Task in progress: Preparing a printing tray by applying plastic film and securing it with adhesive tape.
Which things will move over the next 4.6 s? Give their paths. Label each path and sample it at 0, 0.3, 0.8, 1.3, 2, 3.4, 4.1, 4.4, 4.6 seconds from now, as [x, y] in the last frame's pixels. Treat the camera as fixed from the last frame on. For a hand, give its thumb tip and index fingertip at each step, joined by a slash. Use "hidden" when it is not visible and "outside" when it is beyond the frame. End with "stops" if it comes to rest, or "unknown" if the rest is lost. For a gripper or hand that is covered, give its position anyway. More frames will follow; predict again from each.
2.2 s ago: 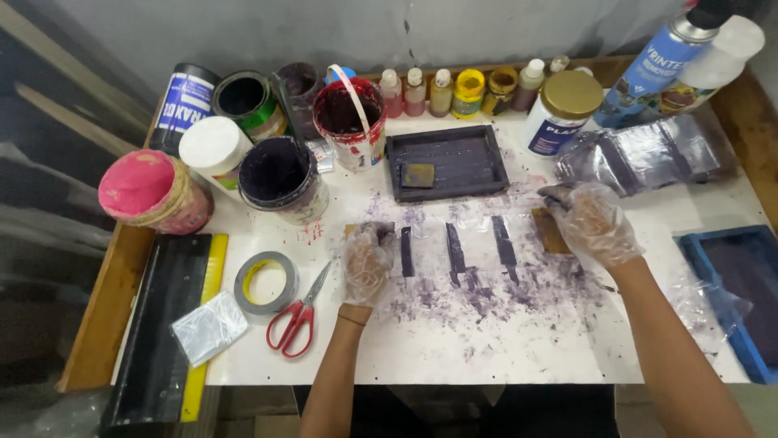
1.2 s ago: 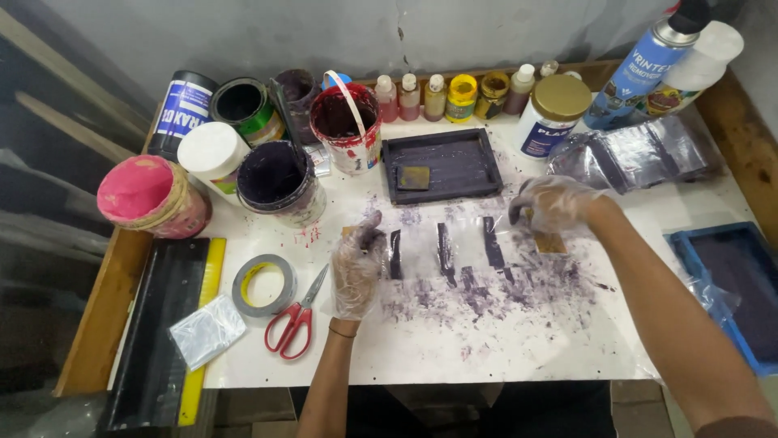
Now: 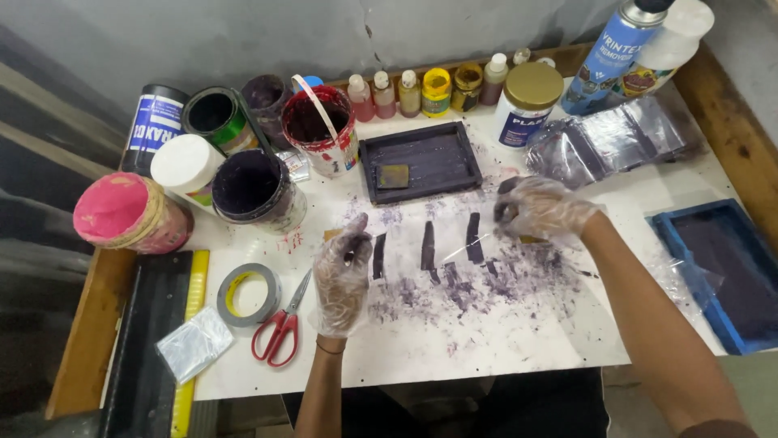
clear plastic film with dark ink stripes: [432, 246] [439, 241] [577, 218] [596, 150] [595, 153] hidden hidden hidden hidden
stack of folded plastic films: [194, 346] [194, 346] [194, 346] [194, 346] [194, 346] [194, 346] [192, 348] [179, 358] [178, 357]
left hand: [368, 240]/[364, 217] [368, 236]/[359, 217] [500, 208]/[492, 191] [563, 157]/[548, 146] [568, 164]/[562, 148] [277, 335]/[273, 328] [194, 388]/[187, 382] [197, 379]/[186, 373] [188, 373]/[175, 364]
right hand: [502, 218]/[509, 211] [519, 226]/[520, 219] [712, 192]/[707, 182] [720, 102]/[725, 91] [703, 103]/[701, 108] [283, 297]/[278, 289] [216, 332]/[197, 321] [216, 321]/[206, 320] [213, 317]/[211, 319]

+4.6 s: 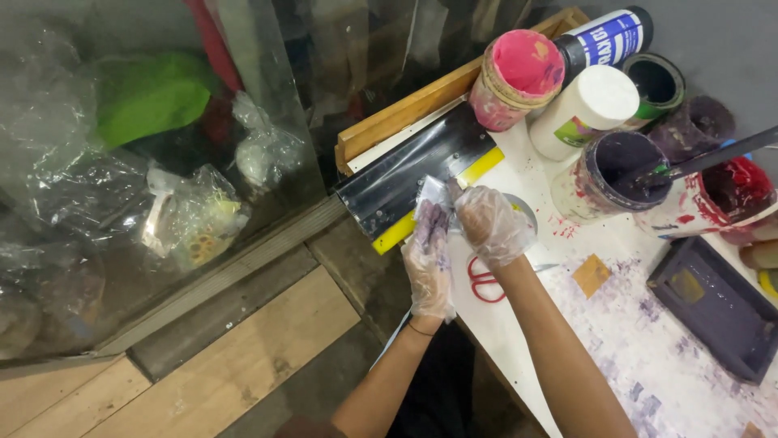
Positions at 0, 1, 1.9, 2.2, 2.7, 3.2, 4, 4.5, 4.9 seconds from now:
stack of folded plastic films: [436, 201] [447, 205] [507, 233] [517, 231] [533, 265] [595, 338] [682, 415] [663, 422] [658, 351]
left hand: [444, 224]/[441, 207] [435, 230]/[425, 205] [510, 270]/[515, 193] [499, 254]/[514, 192] [528, 248]/[534, 231] [610, 297]/[606, 286] [702, 383]/[707, 378] [682, 429]/[669, 408] [653, 329]/[631, 319]
right hand: [465, 199]/[464, 200] [486, 189]/[485, 184] [539, 206]/[532, 210] [553, 219]/[559, 212] [594, 235]/[610, 220] [717, 283]/[700, 272] [759, 430]/[776, 428] [775, 415]/outside [752, 417]/[760, 414]

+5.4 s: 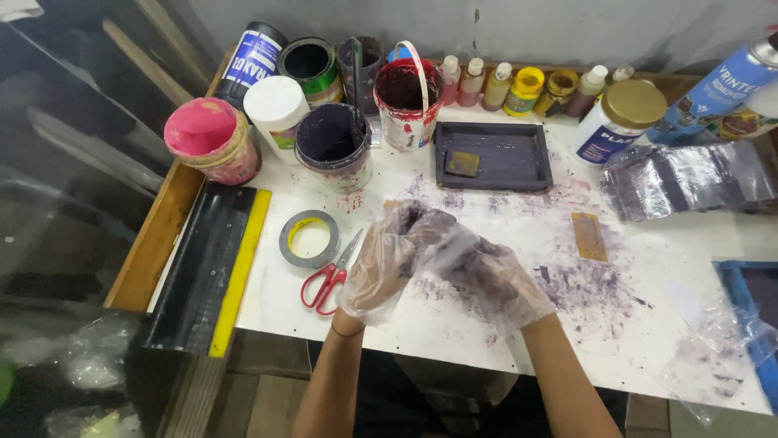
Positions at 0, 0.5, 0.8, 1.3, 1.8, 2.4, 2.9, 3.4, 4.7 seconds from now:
stack of folded plastic films: [445, 248] [415, 243] [349, 223] [266, 222] [286, 272] [266, 221] [281, 230] [287, 260] [268, 262]
crinkled clear plastic film: hidden [381, 220] [279, 229] [228, 279] [248, 308] [229, 293] [209, 258] [211, 270] [211, 270]
left hand: [428, 225]/[426, 211] [348, 193]/[361, 196] [229, 229]/[232, 228] [190, 308]/[172, 305] [194, 320]/[187, 321] [180, 336]/[188, 326] [193, 285]/[170, 282] [206, 285]/[126, 311] [258, 275]/[205, 271]
right hand: [461, 252]/[453, 252] [425, 265]/[425, 246] [356, 236]/[357, 220] [264, 207]/[258, 199] [289, 256]/[281, 234] [267, 202]/[258, 193] [272, 199]/[268, 191] [282, 246]/[280, 241] [260, 248]/[254, 247]

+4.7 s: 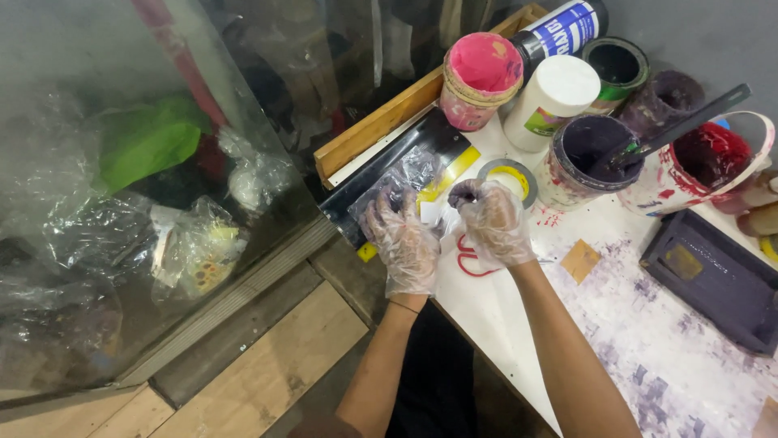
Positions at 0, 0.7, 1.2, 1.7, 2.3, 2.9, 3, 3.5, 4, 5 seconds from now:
clear plastic film strip: hidden [482, 187] [513, 172] [673, 108] [583, 184] [611, 264] [598, 269] [570, 267] [587, 291] [734, 392]
left hand: [438, 223]/[409, 190] [437, 235]/[416, 196] [442, 235]/[420, 198] [437, 233]/[420, 199] [426, 250]/[425, 199] [558, 285]/[565, 266] [558, 273]/[555, 249] [544, 245]/[540, 226] [553, 285]/[566, 252] [718, 380]/[698, 368]
right hand: [453, 203]/[448, 197] [488, 166]/[484, 165] [565, 135]/[562, 131] [767, 76]/[749, 146] [667, 225]/[667, 216] [668, 290]/[663, 276] [644, 291]/[640, 278] [601, 285]/[600, 277] [642, 297]/[636, 285] [755, 414]/[761, 375]

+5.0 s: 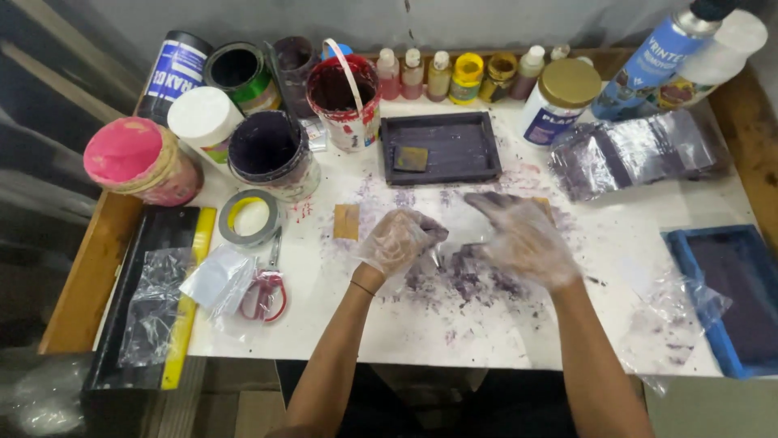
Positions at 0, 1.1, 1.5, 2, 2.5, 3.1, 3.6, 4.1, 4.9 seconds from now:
clear plastic film strip: [462, 237] [444, 229] [443, 226] [439, 228] [430, 223] [418, 228] [453, 228] stops
dark ink-stained printing frame: [440, 148] [440, 148] [440, 148] [440, 148] [430, 148] [435, 162] [402, 218] stops
small square squeegee: [411, 158] [411, 158] [411, 158] [411, 158] [411, 158] [411, 158] [411, 158] [411, 158] [378, 199]
left hand: [446, 240]/[440, 238] [372, 219]/[372, 217] [377, 218]/[371, 211] [381, 212]/[374, 200] [364, 236]/[370, 201] [362, 228]/[364, 202] [362, 222]/[360, 199] [371, 236]/[369, 208] [373, 235]/[369, 207]
right hand: [476, 243]/[468, 210] [515, 212]/[515, 203] [524, 204]/[524, 195] [502, 226]/[501, 208] [490, 156]/[490, 140] [482, 135]/[490, 135] [444, 245]/[448, 225] [435, 265]/[442, 239] [399, 201]/[387, 200]

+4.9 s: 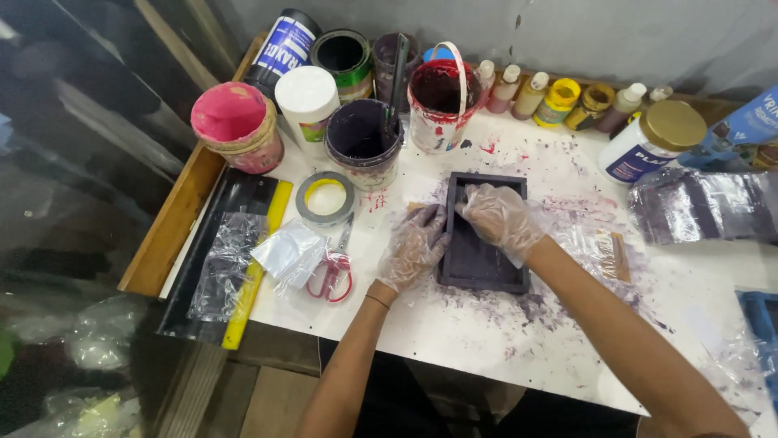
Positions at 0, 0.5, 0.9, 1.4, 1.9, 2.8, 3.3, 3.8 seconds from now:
dark ink-stained printing frame: [485, 232] [484, 234] [486, 233] [490, 231] [493, 234] [494, 236] [488, 236] [448, 238]
small square squeegee: [466, 204] [479, 181] [479, 201] [486, 263] [511, 198] [568, 196] stops
left hand: [449, 239]/[448, 210] [448, 240]/[452, 208] [450, 247]/[454, 210] [452, 251]/[452, 210] [452, 254]/[454, 213] [453, 240]/[448, 207] [450, 254]/[433, 224] [411, 264]/[405, 239]
right hand: [477, 210]/[462, 207] [487, 189]/[478, 179] [488, 200]/[487, 211] [495, 273]/[492, 268] [500, 209]/[490, 191] [571, 256]/[570, 233] [569, 275]/[573, 237] [578, 299]/[572, 258]

